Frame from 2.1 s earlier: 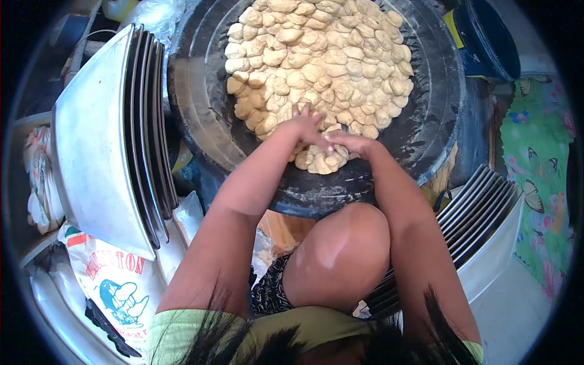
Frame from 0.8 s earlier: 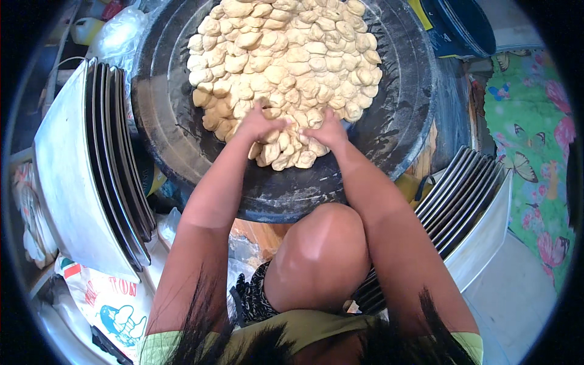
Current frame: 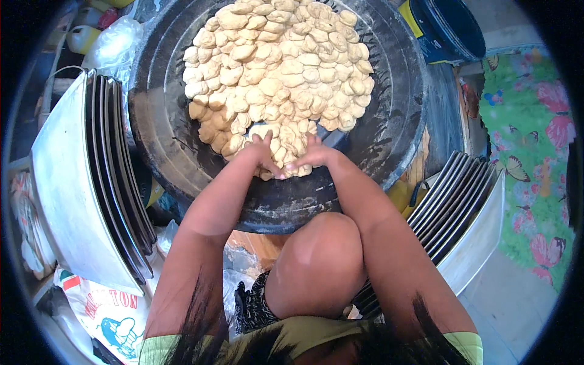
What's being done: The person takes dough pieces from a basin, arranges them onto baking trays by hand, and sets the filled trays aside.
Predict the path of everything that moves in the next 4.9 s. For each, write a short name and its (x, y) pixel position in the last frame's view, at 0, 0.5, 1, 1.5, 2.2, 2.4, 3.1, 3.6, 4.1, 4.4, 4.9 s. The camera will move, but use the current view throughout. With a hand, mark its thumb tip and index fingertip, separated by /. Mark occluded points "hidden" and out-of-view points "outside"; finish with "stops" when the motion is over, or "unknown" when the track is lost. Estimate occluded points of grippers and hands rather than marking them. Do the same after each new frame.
bunch of dough pieces: (288, 149) (297, 146) (459, 185) (451, 268) (443, 281) (443, 281) (443, 281) (443, 281) (443, 281) (424, 277) (408, 271)
oval dough piece: hidden hidden hidden hidden (480, 187) (484, 183) (485, 183) (493, 200) (500, 218) (506, 236) (506, 236)
pointed dough piece: hidden hidden hidden hidden (498, 226) (498, 223) (501, 236) (503, 246) stops
round dough piece: hidden hidden hidden hidden (464, 249) (464, 249) (486, 242) (489, 247) (492, 253) (495, 265) (495, 265)
left hand: (280, 178)/(265, 129) (289, 147)/(283, 116) (445, 181)/(465, 116) (434, 272)/(461, 235) (486, 186)/(491, 169) (485, 187)/(491, 173) (481, 221)/(493, 214) (480, 203)/(492, 189) (479, 198)/(494, 179) (434, 249)/(438, 235) (474, 200)/(483, 190)
right hand: (291, 167)/(310, 132) (301, 157)/(301, 126) (442, 202)/(443, 136) (435, 267)/(469, 249) (493, 201)/(495, 195) (496, 203)/(499, 198) (488, 234)/(491, 231) (489, 224)/(498, 219) (480, 235)/(495, 230) (439, 273)/(440, 258) (463, 227)/(471, 216)

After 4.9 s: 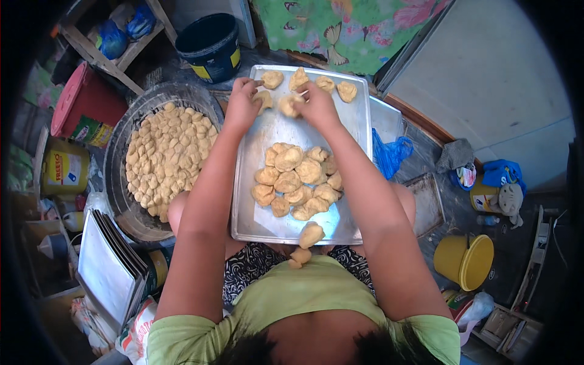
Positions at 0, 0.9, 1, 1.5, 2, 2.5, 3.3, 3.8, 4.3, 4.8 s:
left hand: (263, 98)/(262, 87) (288, 101)/(280, 89) (273, 95)/(264, 84) (288, 113)/(286, 99) (276, 99)/(269, 86) (277, 150)/(273, 136) (299, 130)/(303, 115) (265, 101)/(264, 85) (268, 125)/(257, 106) (294, 144)/(293, 125)
right hand: (287, 115)/(289, 102) (311, 116)/(325, 102) (293, 132)/(302, 117) (329, 121)/(334, 100) (332, 119)/(342, 97) (292, 136)/(298, 125) (335, 153)/(339, 141) (324, 116)/(327, 104) (295, 124)/(291, 106) (312, 144)/(316, 125)

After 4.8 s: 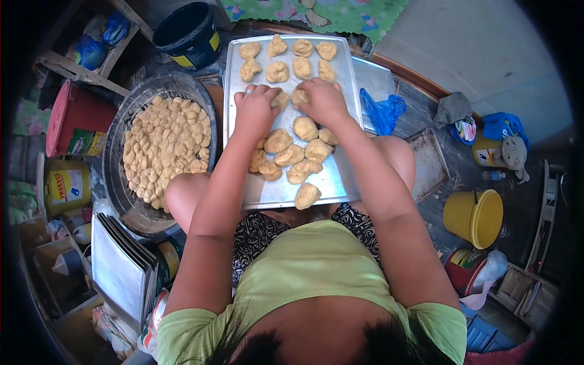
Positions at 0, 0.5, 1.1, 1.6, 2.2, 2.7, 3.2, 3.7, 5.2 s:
left hand: (280, 109)/(277, 91) (264, 141)/(260, 127) (271, 129)/(269, 119) (284, 130)/(274, 118) (274, 194)/(272, 179) (279, 187)/(272, 174) (149, 164)/(137, 162) (263, 164)/(260, 145) (310, 133)/(314, 121)
right hand: (299, 108)/(301, 88) (317, 109)/(324, 92) (336, 132)/(341, 118) (337, 131)/(331, 117) (303, 206)/(304, 183) (343, 173)/(347, 154) (371, 126)/(374, 112) (297, 168)/(288, 159) (332, 139)/(334, 116)

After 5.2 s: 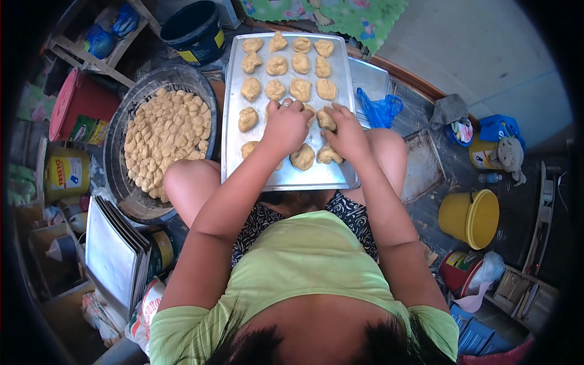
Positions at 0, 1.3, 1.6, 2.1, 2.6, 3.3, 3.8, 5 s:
stack of metal baking trays: (289, 111) (289, 111) (289, 111) (289, 111) (289, 111) (300, 113) (300, 116) (284, 91)
dark blue bucket with yellow label: (194, 33) (194, 33) (194, 33) (188, 32) (196, 35) outside (420, 50) (437, 94)
left hand: (305, 123)/(309, 112) (241, 133)/(225, 124) (246, 140)/(230, 129) (197, 47)/(189, 45) (194, 45)/(185, 49) (181, 17)/(177, 15) (380, 8)/(373, 8) (417, 93)/(401, 86)
right hand: (325, 129)/(328, 108) (350, 91)/(355, 88) (347, 92)/(345, 90) (359, 99)/(349, 101) (369, 122)/(373, 121) (349, 103)/(356, 94) (342, 102)/(352, 89) (343, 112)/(353, 91)

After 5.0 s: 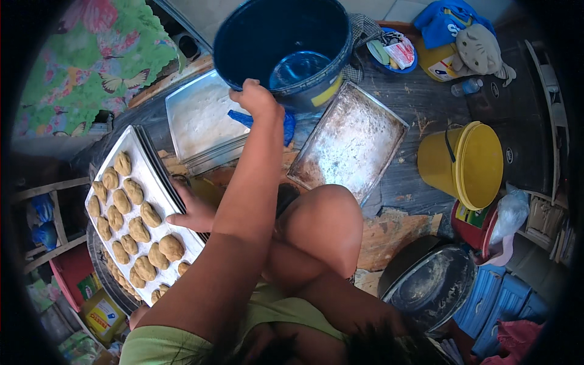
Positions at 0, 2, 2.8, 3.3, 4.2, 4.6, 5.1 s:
stack of metal baking trays: (139, 219) (151, 216) (172, 211) (171, 217) (199, 180) (242, 142) (246, 142)
dark blue bucket with yellow label: (285, 50) (330, 63) stops
left hand: (253, 79)/(238, 81) (270, 67)/(247, 58) (129, 255)/(146, 237) (118, 251)/(132, 228) (114, 169)/(144, 141) (145, 100)/(190, 74) (162, 205)/(187, 178)
right hand: (170, 220)/(171, 175) (181, 198)/(181, 171) (178, 158)/(177, 169) (178, 164)/(175, 176) (283, 187)/(275, 145) (354, 171)/(337, 125) (365, 165)/(350, 123)

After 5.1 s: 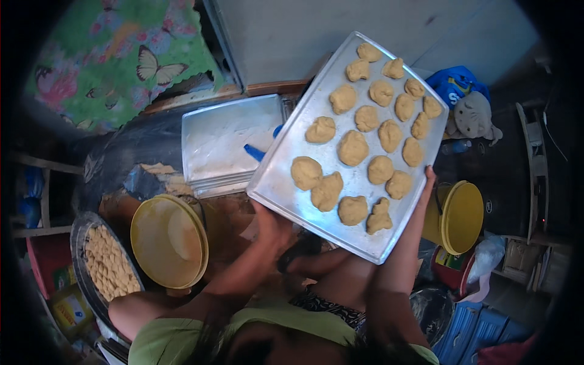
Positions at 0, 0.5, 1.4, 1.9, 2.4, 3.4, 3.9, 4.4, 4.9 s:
stack of metal baking trays: (360, 146) (357, 111) (366, 100) (364, 96) (362, 93) (360, 96) (367, 101) stops
left hand: (248, 187)/(277, 172) (258, 71)/(286, 76) (293, 151)/(301, 140) (309, 161)/(295, 152) (324, 165)/(295, 144) (248, 202)/(266, 199) (176, 271)/(169, 247) (179, 278)/(168, 256) (178, 278)/(167, 255)
right hand: (430, 164)/(412, 149) (414, 148)/(401, 136) (415, 137)/(401, 128) unknown

